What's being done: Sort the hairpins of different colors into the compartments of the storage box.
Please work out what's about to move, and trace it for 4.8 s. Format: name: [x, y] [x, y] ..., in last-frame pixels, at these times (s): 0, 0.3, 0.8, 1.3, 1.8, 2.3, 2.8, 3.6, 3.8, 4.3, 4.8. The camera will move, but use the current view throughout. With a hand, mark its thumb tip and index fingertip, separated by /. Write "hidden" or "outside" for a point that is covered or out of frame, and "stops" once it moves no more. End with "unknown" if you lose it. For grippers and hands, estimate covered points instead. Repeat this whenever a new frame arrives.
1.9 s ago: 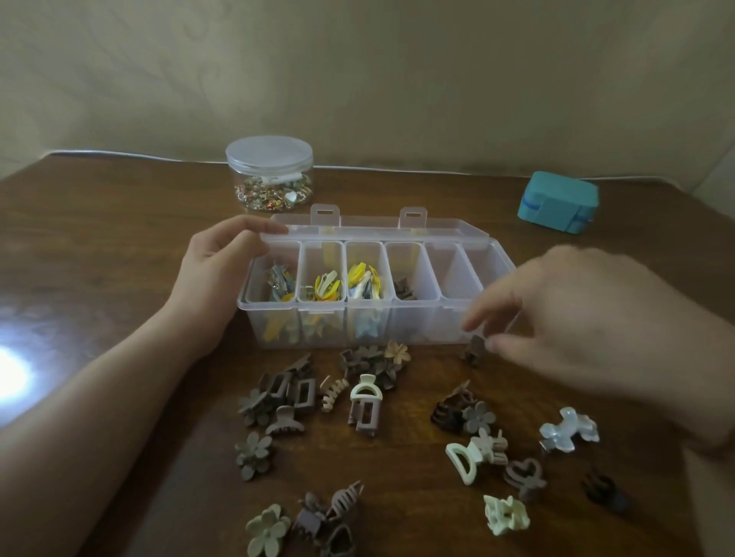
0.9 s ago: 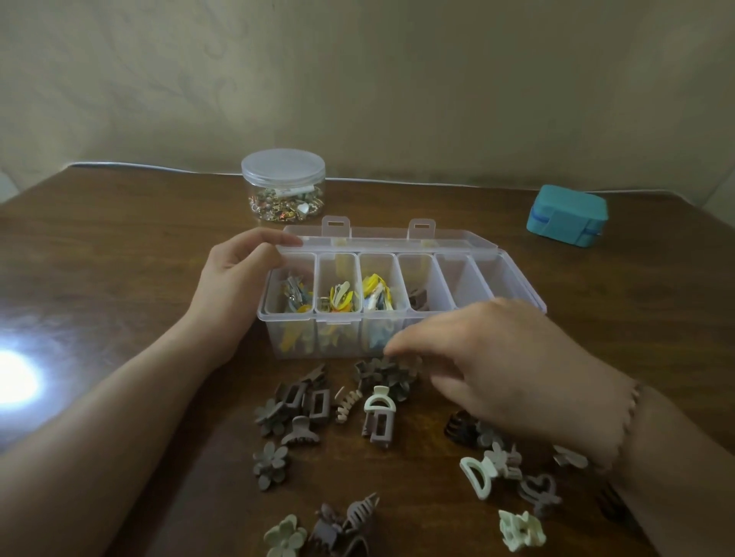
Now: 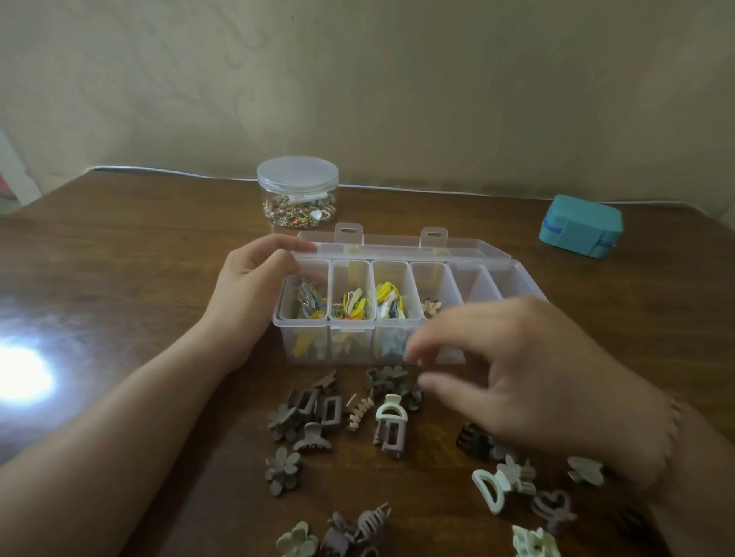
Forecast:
dark brown flower clip: [410, 394] [424, 382] [427, 291] [427, 291] hidden hidden hidden hidden hidden hidden hidden
gray-brown flower clip: [393, 376] [393, 376] [393, 376] [397, 380] [430, 293] stops
reddish brown claw clip: [485, 420] [485, 420] [485, 420] [485, 420] [485, 420] [485, 420] [486, 338] hidden hidden hidden hidden
mauve rectangular clip: [390, 435] [390, 435] [390, 435] [390, 435] [390, 435] [390, 435] [390, 435] [400, 439] [428, 378] hidden hidden
small cream arch clip: [392, 408] [392, 408] [392, 408] [392, 408] [392, 408] [392, 408] [392, 408] [392, 408] [392, 408] [392, 408] [480, 285]
right hand: [415, 386]/[396, 362] [413, 387]/[396, 369] [425, 355]/[410, 340] [406, 383]/[378, 378] [455, 274]/[441, 262] [453, 320]/[434, 315] [468, 358]/[454, 344] [396, 463]/[364, 438] [419, 396]/[403, 377] [399, 393]/[387, 355] [474, 295]/[466, 269]

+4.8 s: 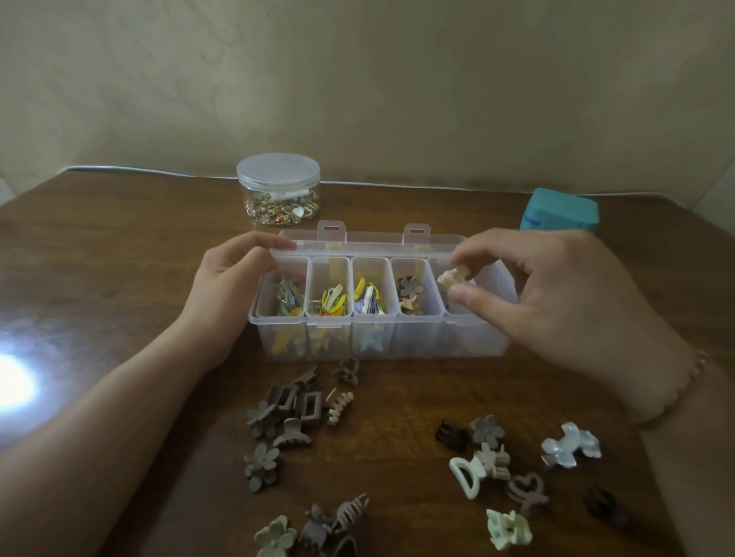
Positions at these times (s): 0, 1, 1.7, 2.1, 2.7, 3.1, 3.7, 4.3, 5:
pearly white flower hairpin: [567, 446] [567, 446] [501, 367] [323, 284] [325, 292] [325, 292] hidden hidden hidden
tiny white flower piece: [590, 444] [590, 444] [590, 444] [590, 444] [576, 444] [476, 346] hidden hidden hidden
mauve spiral clip: [350, 511] [350, 511] [350, 511] [350, 511] [350, 511] [350, 511] [350, 511] [377, 474] [416, 367]
pale mint flower clip: hidden hidden hidden hidden outside outside outside outside [362, 532]
right hand: [446, 288]/[440, 262] [510, 279]/[502, 267] [513, 373]/[485, 361] [336, 271]/[307, 268] [585, 461]/[550, 442] [479, 342]/[448, 334] [344, 287]/[332, 282] [387, 471]/[353, 475] unknown

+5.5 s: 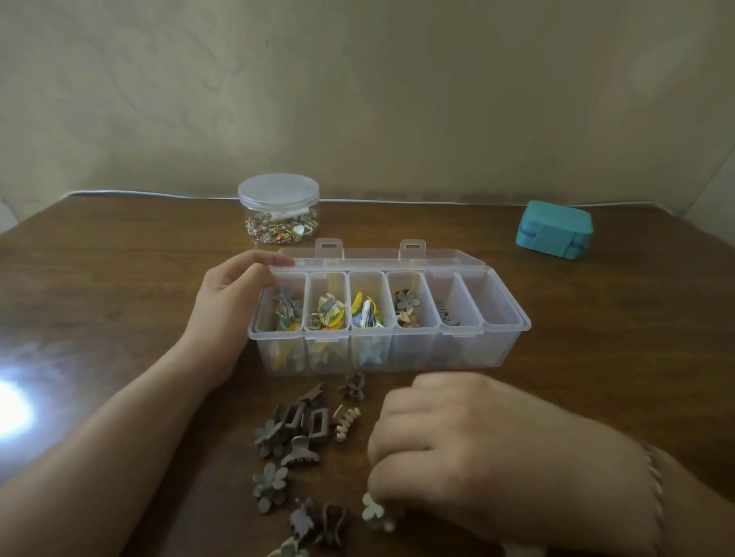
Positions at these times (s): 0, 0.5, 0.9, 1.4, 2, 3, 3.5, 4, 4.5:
cream rectangular claw clip: outside outside [450, 321] [445, 339] stops
dark brown open-frame clip: [332, 525] [332, 525] [332, 525] [332, 525] [440, 275] hidden hidden hidden hidden
gray-brown flower clip: [271, 486] [271, 486] [271, 486] [271, 486] [271, 486] [271, 486] [271, 486] [271, 486] [302, 463]
right hand: [393, 477]/[382, 488] [433, 376]/[419, 352] [447, 341]/[434, 315] [343, 530]/[326, 476] [434, 282]/[437, 255] [433, 281]/[437, 271] [291, 541]/outside [426, 311]/[427, 291] [322, 464]/[303, 450]

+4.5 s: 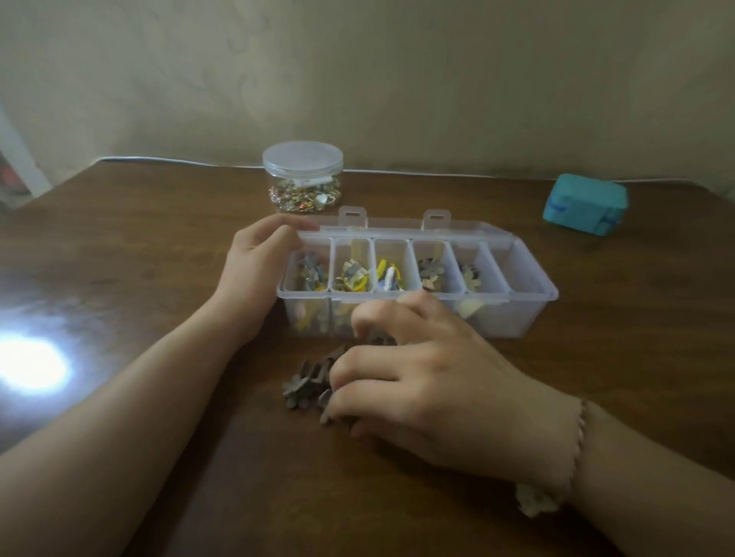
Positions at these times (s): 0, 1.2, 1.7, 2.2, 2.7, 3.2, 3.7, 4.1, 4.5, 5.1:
small brown claw clip: [377, 348] [377, 348] [378, 356] [415, 377] [425, 401] hidden hidden hidden hidden hidden
beige spiral clip: hidden [419, 283] [435, 274] stops
black claw clip: [481, 410] [481, 410] [481, 410] [481, 410] [481, 410] [481, 410] [477, 374] hidden hidden hidden
right hand: [349, 414]/[331, 402] [418, 297]/[413, 270] [386, 377]/[363, 353] [496, 266]/[489, 255] [397, 421]/[380, 388] [505, 281]/[510, 279] [468, 385]/[452, 357] [517, 279]/[519, 274] [503, 435]/[482, 409] [524, 268]/[523, 258]

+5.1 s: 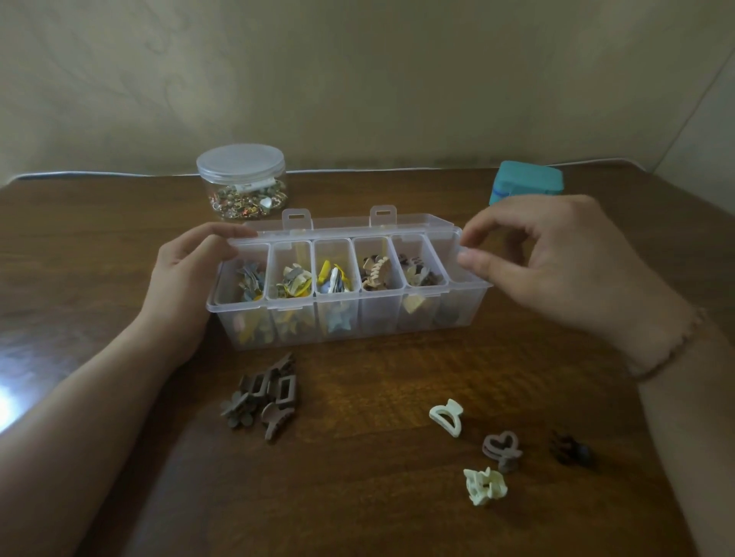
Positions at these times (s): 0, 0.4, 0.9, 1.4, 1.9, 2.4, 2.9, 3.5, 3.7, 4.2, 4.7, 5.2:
large cream arch clip: [447, 417] [445, 395] hidden hidden hidden hidden hidden hidden hidden hidden hidden hidden
mauve heart clip: [502, 449] [502, 449] [502, 449] [486, 435] [453, 273] hidden hidden hidden hidden hidden hidden hidden
black-brown claw clip: [571, 449] [571, 449] [571, 449] [571, 449] [571, 449] [557, 347] hidden hidden hidden hidden hidden hidden
cream butterfly claw clip: [485, 486] [485, 486] [485, 486] [485, 486] [485, 486] [485, 486] [485, 486] [458, 241] [449, 274] stops
brown rectangular clip: [286, 390] [286, 390] [286, 390] [286, 390] [286, 390] [286, 390] [286, 390] [286, 390] [286, 390] [291, 402] [440, 192] hidden
right hand: [453, 258]/[453, 249] [421, 414]/[408, 394] [448, 293]/[452, 279] [501, 454]/[475, 441] [481, 275]/[493, 263] [542, 378]/[514, 358] [465, 371]/[454, 336] [451, 254]/[449, 225] [452, 232]/[449, 221] [284, 429]/[282, 394] [436, 202]/[441, 200] [261, 441]/[228, 388]

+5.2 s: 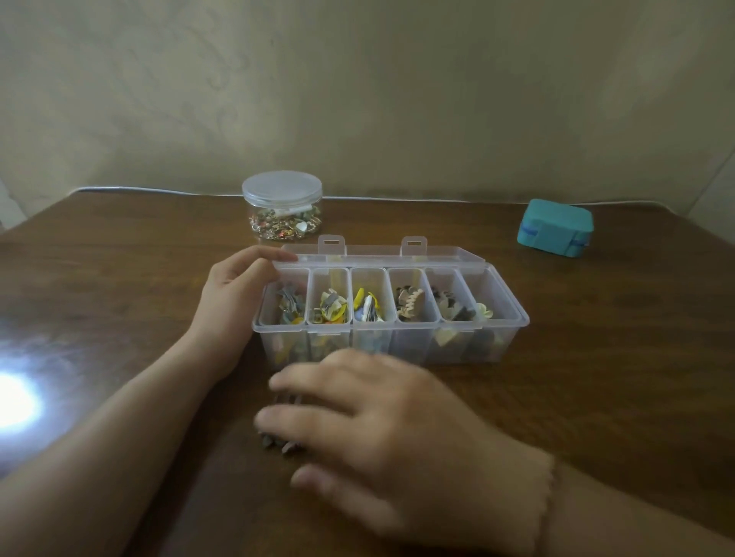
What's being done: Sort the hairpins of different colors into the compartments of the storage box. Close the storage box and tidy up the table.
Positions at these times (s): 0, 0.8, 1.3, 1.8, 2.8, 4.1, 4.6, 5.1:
clear storage box with yellow handle: [390, 314] [390, 314] [390, 314] [390, 314] [390, 314] [392, 308] [388, 315] [396, 283]
left hand: [273, 275]/[299, 260] [275, 275]/[299, 262] [273, 275]/[298, 261] [274, 276]/[299, 260] [275, 276]/[300, 263] [290, 245]/[276, 302] [330, 350]/[267, 300] [344, 288]/[332, 236]
right hand: [300, 464]/[271, 408] [474, 239]/[468, 227] [342, 395]/[308, 388] [461, 246]/[458, 244] [318, 381]/[307, 330] [529, 213]/[487, 237] [456, 354]/[455, 308] [447, 309]/[447, 215]

